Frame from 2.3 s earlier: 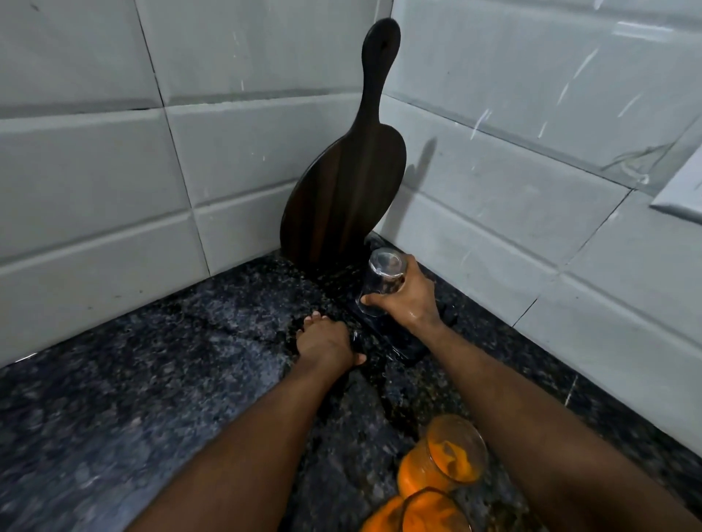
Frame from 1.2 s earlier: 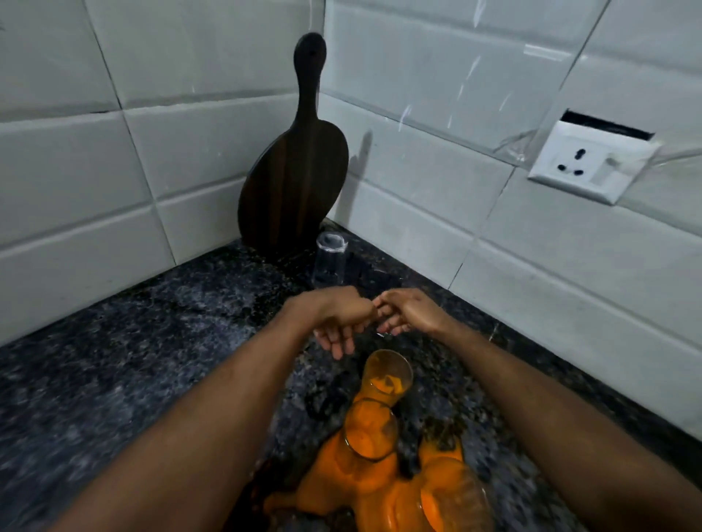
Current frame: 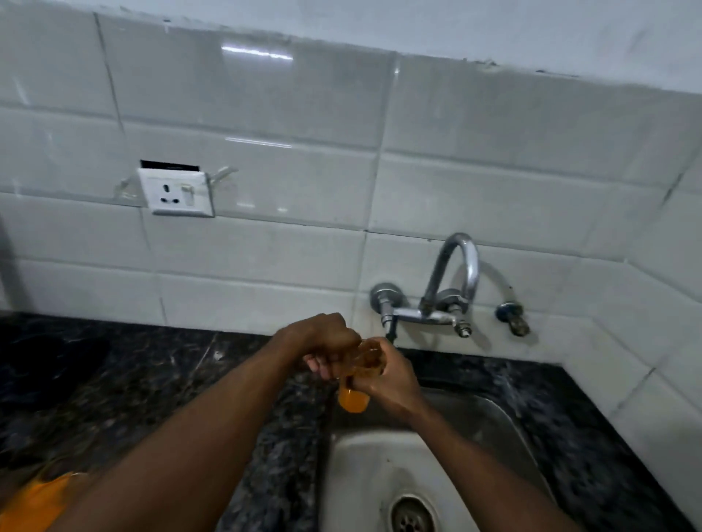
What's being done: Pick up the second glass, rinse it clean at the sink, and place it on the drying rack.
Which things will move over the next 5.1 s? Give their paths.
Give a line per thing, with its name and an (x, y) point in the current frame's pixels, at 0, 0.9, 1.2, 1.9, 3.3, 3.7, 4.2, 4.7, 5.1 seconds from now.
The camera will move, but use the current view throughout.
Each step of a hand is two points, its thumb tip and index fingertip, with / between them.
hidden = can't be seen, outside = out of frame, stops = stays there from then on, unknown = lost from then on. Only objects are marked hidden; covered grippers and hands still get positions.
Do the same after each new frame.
clear drinking glass: (359, 376) (422, 358) (425, 382) (416, 382) (428, 367) (424, 370) stops
metal tap lever handle: (391, 328) (405, 327) (410, 330) stops
left hand: (351, 345)/(342, 370) (408, 327)/(400, 356) (416, 372)/(438, 389) (413, 339)/(415, 368) (413, 326)/(417, 343) (408, 337)/(414, 354) (417, 338)/(419, 356) (407, 339)/(416, 358) (407, 349)/(411, 364)
right hand: (345, 384)/(358, 350) (408, 356)/(433, 326) (420, 375)/(437, 360) (429, 414)/(395, 393) (421, 383)/(400, 366) (435, 386)/(406, 378) (434, 390)/(414, 373) (428, 391)/(410, 382) (432, 387)/(417, 382)

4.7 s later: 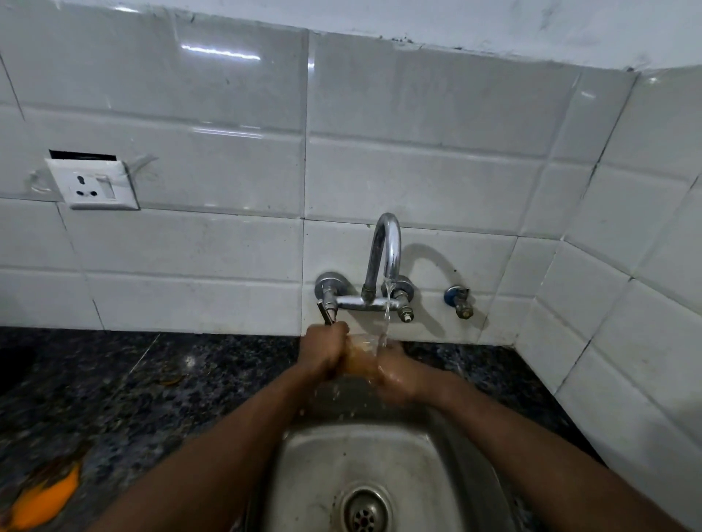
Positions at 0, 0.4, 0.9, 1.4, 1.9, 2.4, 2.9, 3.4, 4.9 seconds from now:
clear drinking glass: (360, 358) (356, 355) (367, 348) (360, 352) (367, 345) (365, 340) stops
left hand: (342, 325)/(350, 344) (342, 335)/(346, 350) (348, 309)/(353, 326) (348, 325)/(352, 345) (345, 314)/(352, 328) (348, 316)/(359, 332) (350, 308)/(358, 324) (354, 309)/(362, 325) (358, 299)/(350, 306)
right hand: (362, 376)/(345, 368) (367, 372)/(353, 368) (371, 364)/(341, 355) (373, 366)/(350, 356) (377, 371)/(345, 358) (372, 301)/(372, 326) (381, 301)/(374, 322) (377, 299)/(370, 324) (361, 359)/(365, 319)

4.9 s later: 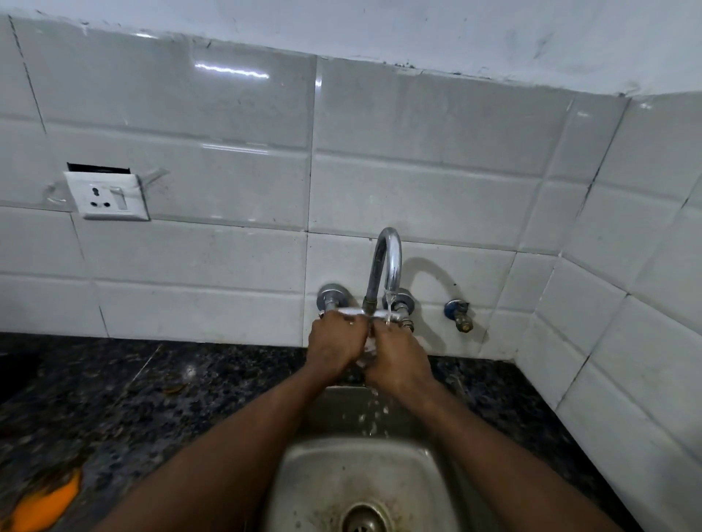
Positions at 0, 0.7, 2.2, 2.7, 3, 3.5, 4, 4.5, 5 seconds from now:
clear drinking glass: (367, 349) (367, 351) (376, 341) (370, 346) (375, 351) (379, 368) (383, 354) (376, 357) (380, 346)
left hand: (359, 311)/(351, 317) (364, 315)/(361, 332) (361, 315)/(362, 323) (362, 308)/(361, 318) (366, 310)/(359, 325) (396, 311)/(387, 336) (358, 322)/(365, 344) (352, 349)/(365, 357) (359, 338)/(392, 358)
right hand: (361, 370)/(365, 330) (359, 370)/(362, 341) (379, 311)/(392, 317) (364, 365)/(362, 326) (370, 358)/(369, 323) (361, 374)/(373, 316) (360, 344)/(389, 327) (355, 350)/(381, 327) (358, 330)/(391, 311)

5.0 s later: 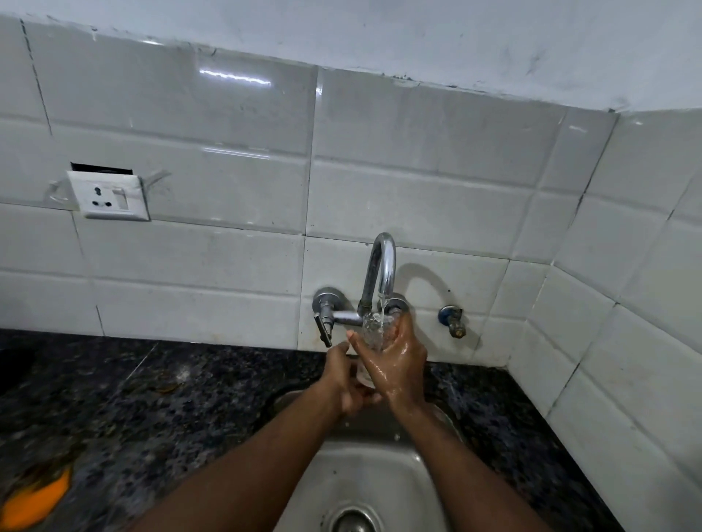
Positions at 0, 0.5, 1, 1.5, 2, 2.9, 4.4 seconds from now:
clear drinking glass: (373, 349) (371, 360) (354, 347) (377, 364) (369, 358) (374, 355) (359, 353)
left hand: (353, 341)/(385, 361) (385, 310)/(373, 315) (332, 320)/(341, 341) (345, 352)/(356, 365) (346, 361)/(359, 376) (372, 308)/(363, 313) (349, 338)/(373, 348)
right hand: (352, 332)/(385, 315) (387, 327)/(350, 359) (343, 323)/(356, 328) (355, 349)/(364, 328) (349, 344)/(361, 325) (378, 341)/(365, 352) (349, 321)/(367, 352)

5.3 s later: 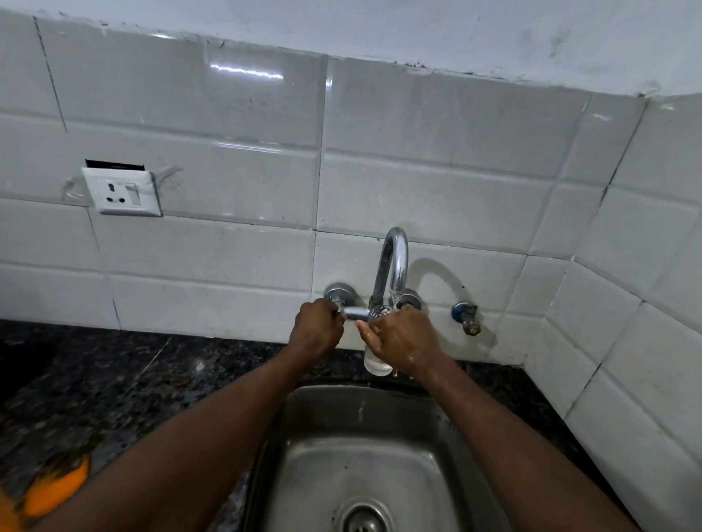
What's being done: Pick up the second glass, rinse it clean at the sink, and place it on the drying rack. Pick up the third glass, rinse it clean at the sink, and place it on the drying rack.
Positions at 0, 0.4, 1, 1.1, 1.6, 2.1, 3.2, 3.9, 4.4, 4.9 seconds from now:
clear drinking glass: (380, 344) (376, 350) (275, 364) (239, 348) (51, 339) outside outside outside stops
clear drinking glass: hidden hidden outside outside outside outside outside outside outside (176, 370)
left hand: (341, 313)/(339, 325) (360, 335)/(379, 356) (282, 296)/(259, 342) (223, 284)/(209, 335) outside outside outside outside outside (159, 329)/(150, 348)
right hand: (359, 316)/(374, 332) (386, 325)/(382, 343) (257, 374)/(266, 352) (222, 368)/(235, 336) (19, 365)/(57, 323) outside outside outside outside (166, 388)/(173, 332)

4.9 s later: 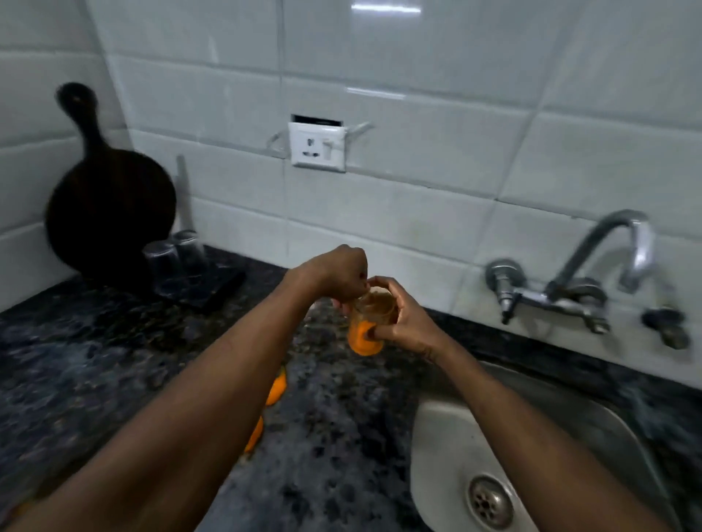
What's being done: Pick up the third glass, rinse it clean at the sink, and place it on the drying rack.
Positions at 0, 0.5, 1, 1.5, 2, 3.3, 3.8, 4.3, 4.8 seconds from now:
clear drinking glass: (370, 321) (557, 359) (559, 350) (553, 361) (525, 363) (537, 357) (535, 347) (534, 355) (535, 356)
left hand: (359, 283)/(354, 299) (527, 301)/(519, 317) (513, 287)/(503, 306) (529, 349)/(553, 371) (517, 341)/(523, 369) (522, 323)/(527, 337) (520, 313)/(525, 330) (518, 317)/(521, 338) (516, 320)/(525, 337)
right hand: (368, 337)/(367, 287) (540, 352)/(571, 329) (545, 342)/(578, 318) (552, 354)/(587, 335) (561, 399)/(517, 372) (534, 377)/(513, 359) (538, 360)/(513, 349) (545, 380)/(520, 361) (537, 387)/(512, 363)

